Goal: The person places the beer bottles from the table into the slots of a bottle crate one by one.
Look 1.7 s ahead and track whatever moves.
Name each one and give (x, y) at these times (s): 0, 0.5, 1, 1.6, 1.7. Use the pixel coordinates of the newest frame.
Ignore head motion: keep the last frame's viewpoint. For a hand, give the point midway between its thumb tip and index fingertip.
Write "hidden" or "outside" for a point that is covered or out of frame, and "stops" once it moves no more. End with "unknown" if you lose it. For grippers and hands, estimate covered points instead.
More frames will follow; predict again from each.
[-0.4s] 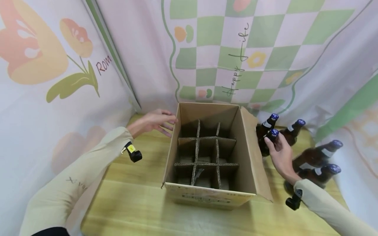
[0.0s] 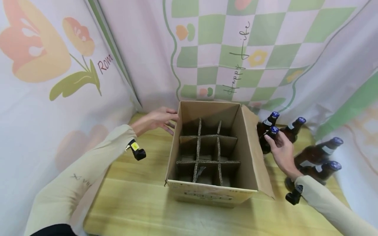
brown beer bottle with blue cap: (267, 142) (269, 142) (274, 134) (279, 111) (277, 107)
right hand: (276, 135) (279, 131) (292, 115) (302, 87) (300, 81)

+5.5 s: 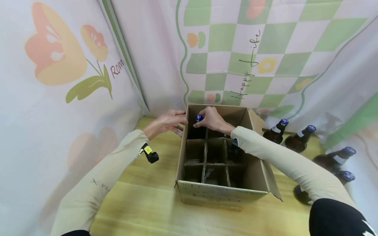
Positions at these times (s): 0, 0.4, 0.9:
right hand: (204, 125) (202, 125) (210, 110)

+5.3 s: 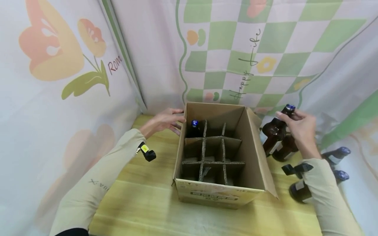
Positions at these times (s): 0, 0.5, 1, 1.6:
brown beer bottle with blue cap: (275, 131) (282, 125) (281, 109) (272, 98)
right hand: (291, 111) (299, 102) (296, 86) (288, 72)

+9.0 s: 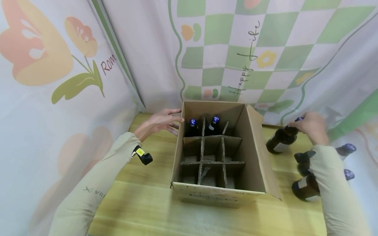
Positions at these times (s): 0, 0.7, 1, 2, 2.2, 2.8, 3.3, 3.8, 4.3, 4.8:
brown beer bottle with blue cap: (283, 138) (280, 137) (277, 134) (277, 134) (277, 134) (276, 133) (276, 134) (276, 132) (276, 130) (279, 129)
right hand: (303, 127) (301, 119) (297, 117) (294, 115) (295, 116) (291, 119) (290, 119) (290, 118) (292, 115) (298, 111)

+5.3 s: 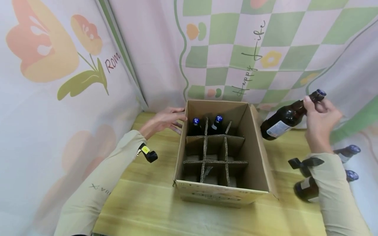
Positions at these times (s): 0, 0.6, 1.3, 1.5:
brown beer bottle with blue cap: (286, 119) (292, 106) (281, 97) (267, 99)
right hand: (316, 95) (325, 77) (311, 63) (296, 64)

